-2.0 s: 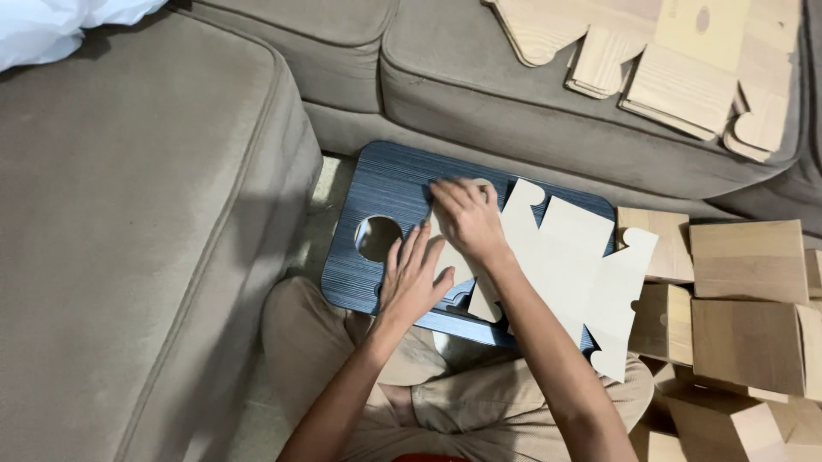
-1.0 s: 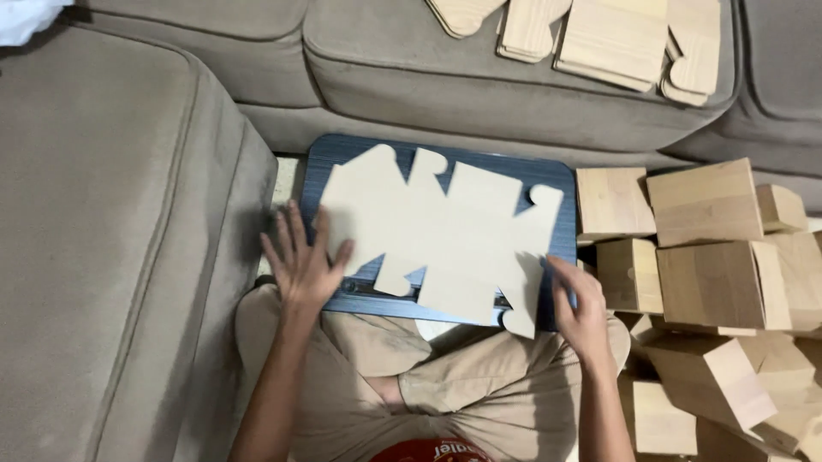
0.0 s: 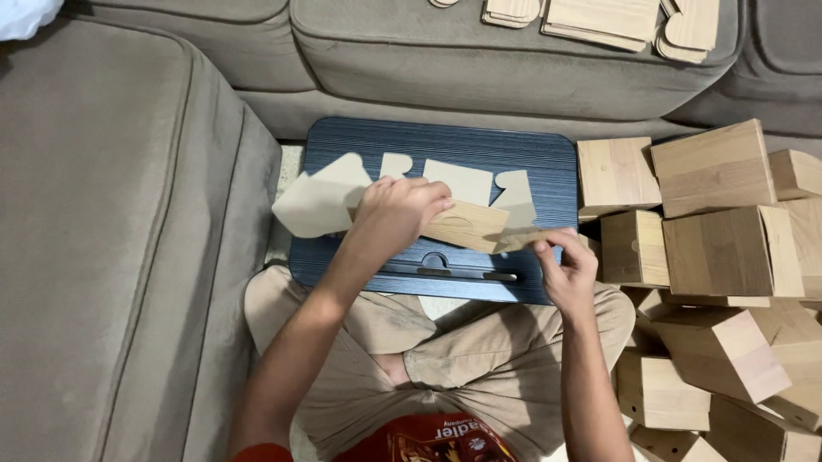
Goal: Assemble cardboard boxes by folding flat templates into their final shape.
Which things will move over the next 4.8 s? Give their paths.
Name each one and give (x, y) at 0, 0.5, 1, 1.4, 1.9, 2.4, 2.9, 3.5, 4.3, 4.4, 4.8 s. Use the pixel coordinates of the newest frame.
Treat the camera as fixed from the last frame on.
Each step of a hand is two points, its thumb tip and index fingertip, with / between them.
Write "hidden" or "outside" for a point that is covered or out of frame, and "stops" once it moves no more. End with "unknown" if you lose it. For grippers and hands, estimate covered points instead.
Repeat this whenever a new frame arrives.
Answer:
wood-patterned cardboard box template: (434, 209) (445, 213) (436, 198) (420, 261) (432, 279) (465, 249) (475, 200) (459, 236) (377, 233) (397, 192) (486, 193)
left hand: (452, 203)/(451, 204) (463, 199)/(473, 200) (469, 211)/(467, 216) (463, 262)/(473, 279) (444, 298)/(446, 290) (450, 304)/(453, 286) (441, 269)/(428, 224) (448, 262)/(432, 208) (451, 265)/(452, 271) (433, 252)/(437, 267) (439, 269)/(455, 235)
right hand: (533, 238)/(533, 237) (514, 207)/(514, 196) (488, 242)/(492, 237) (443, 346)/(448, 322) (489, 352)/(471, 316) (523, 315)/(508, 298) (556, 292)/(541, 292) (536, 274)/(524, 307) (503, 277)/(494, 295) (487, 278)/(489, 279) (512, 270)/(529, 249)

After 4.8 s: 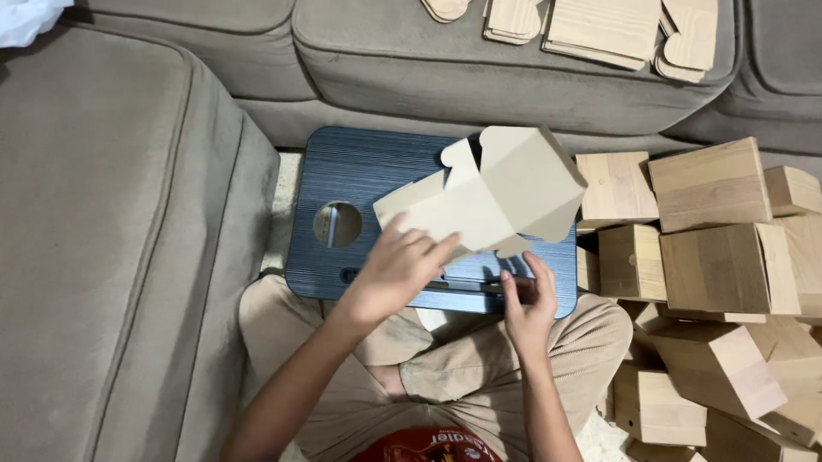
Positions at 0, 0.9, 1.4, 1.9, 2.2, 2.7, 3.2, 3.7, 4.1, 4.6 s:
wood-patterned cardboard box template: (485, 199) (501, 238) (492, 254) (489, 255) (489, 262) (483, 249) (513, 218) (481, 276) (455, 265) (469, 266)
left hand: (438, 273)/(455, 239) (426, 275)/(423, 272) (422, 275)/(424, 270) (417, 274)/(419, 265) (428, 283)/(433, 272) (436, 283)/(445, 273) (469, 306)/(474, 287) (418, 285)/(451, 270) (452, 313)/(451, 290) (454, 317)/(457, 271)
right hand: (510, 275)/(527, 254) (565, 256)/(599, 229) (550, 274)/(565, 259) (566, 276)/(573, 265) (532, 276)/(538, 259) (496, 280)/(491, 261) (504, 277)/(495, 265) (486, 339)/(497, 288) (547, 365)/(503, 312) (520, 327)/(528, 333)

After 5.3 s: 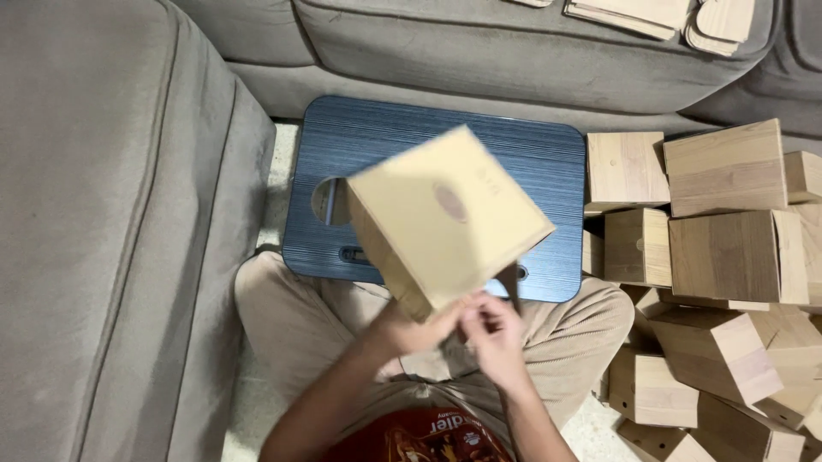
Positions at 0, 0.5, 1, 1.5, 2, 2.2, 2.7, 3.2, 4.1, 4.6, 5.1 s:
wood-patterned cardboard box template: (447, 218) (455, 208) (459, 188) (459, 201) (459, 195) (461, 194) (462, 195) (461, 186) (456, 185) (583, 205) (745, 361)
left hand: (462, 311)/(470, 301) (387, 227)/(424, 211) (421, 162)/(412, 115) (423, 177)/(430, 143) (420, 193)/(427, 162) (421, 199)/(429, 167) (418, 205)/(428, 171) (420, 221)/(430, 187) (430, 230)/(425, 187) (425, 235)/(411, 191) (431, 242)/(419, 209)
right hand: (461, 314)/(458, 312) (446, 325)/(438, 324) (535, 171)/(546, 133) (520, 178)/(513, 157) (515, 190)/(505, 172) (514, 191)/(503, 171) (515, 194)/(503, 174) (505, 215)/(501, 184) (491, 224)/(494, 194) (585, 267)/(632, 253) (667, 375)/(717, 383)

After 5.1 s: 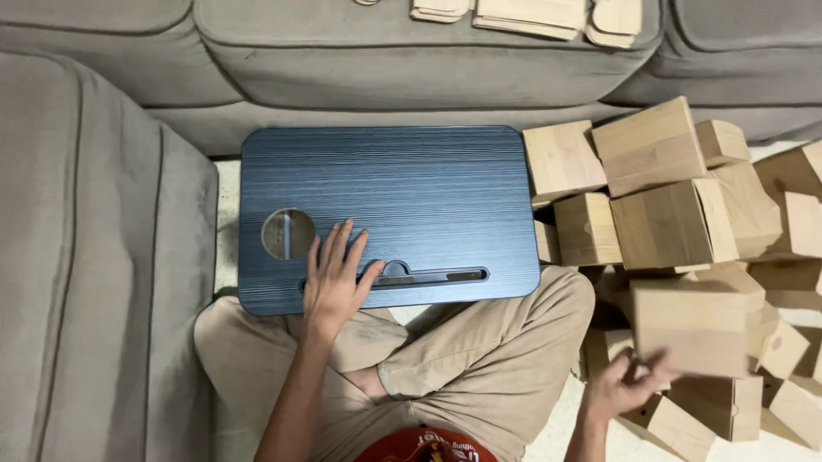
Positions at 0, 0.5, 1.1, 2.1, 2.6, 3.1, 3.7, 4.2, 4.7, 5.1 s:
wood-patterned cardboard box template: (688, 327) (724, 303) stops
wood-patterned cardboard box template: (527, 14) (527, 14) outside (441, 194) (373, 170) (390, 186) (408, 180) (407, 179) (408, 184) (390, 186)
left hand: (381, 263)/(365, 233) (388, 262)/(373, 231) (390, 251)/(372, 222) (329, 253)/(286, 229) (260, 176)/(240, 172) (390, 224)/(349, 177) (390, 217)/(354, 180) (434, 177)/(406, 130) (426, 198)/(393, 145) (425, 200)/(394, 145)
right hand: (627, 350)/(670, 351) (619, 351)/(624, 345) outside (551, 102)/(547, 88) (487, 163)/(490, 148) (500, 243)/(512, 217) (470, 155)/(481, 125) (474, 146)/(496, 116) (520, 129)/(520, 141) (435, 167)/(443, 139)

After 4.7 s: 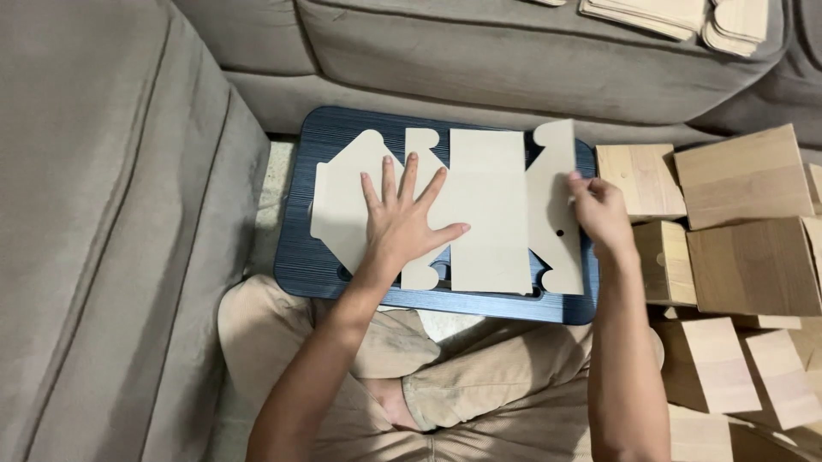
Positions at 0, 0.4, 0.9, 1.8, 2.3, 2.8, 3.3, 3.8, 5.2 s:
wood-patterned cardboard box template: (450, 212) (433, 211) (429, 211) (449, 216) (434, 220) (463, 227) (426, 225) (424, 227) (378, 211)
left hand: (471, 228)/(444, 172) (469, 229)/(445, 173) (423, 230)/(391, 176) (433, 230)/(427, 193) (399, 231)/(400, 198) (424, 244)/(429, 214) (371, 268)/(364, 209) (387, 271)/(384, 246) (471, 183)/(456, 156)
right hand: (569, 173)/(567, 185) (482, 198)/(493, 173) (504, 187)/(519, 168) (495, 217)/(487, 184) (447, 229)/(458, 193) (556, 217)/(538, 191) (454, 238)/(457, 203) (456, 239)/(467, 200) (490, 253)/(496, 231)

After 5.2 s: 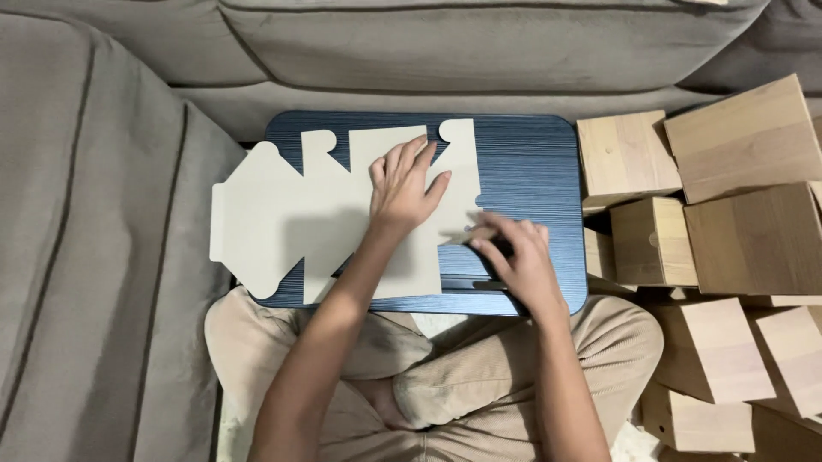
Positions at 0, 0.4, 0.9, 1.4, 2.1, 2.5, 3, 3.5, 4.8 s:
wood-patterned cardboard box template: (353, 212) (351, 206) (350, 212) (348, 214) (361, 219) (348, 215) (355, 204) (367, 212) (428, 226)
left hand: (448, 174)/(432, 146) (448, 171)/(439, 147) (439, 163)/(449, 179) (458, 195)/(464, 173) (401, 310)/(395, 243) (403, 222)/(405, 193) (436, 226)/(411, 193) (440, 298)/(429, 279) (428, 303)/(408, 249)
right hand: (469, 247)/(475, 223) (465, 226)/(473, 175) (522, 218)/(497, 197) (446, 276)/(460, 201) (489, 231)/(483, 207) (456, 247)/(462, 217) (439, 154)/(442, 141) (438, 135)/(425, 153) (457, 176)/(449, 159)

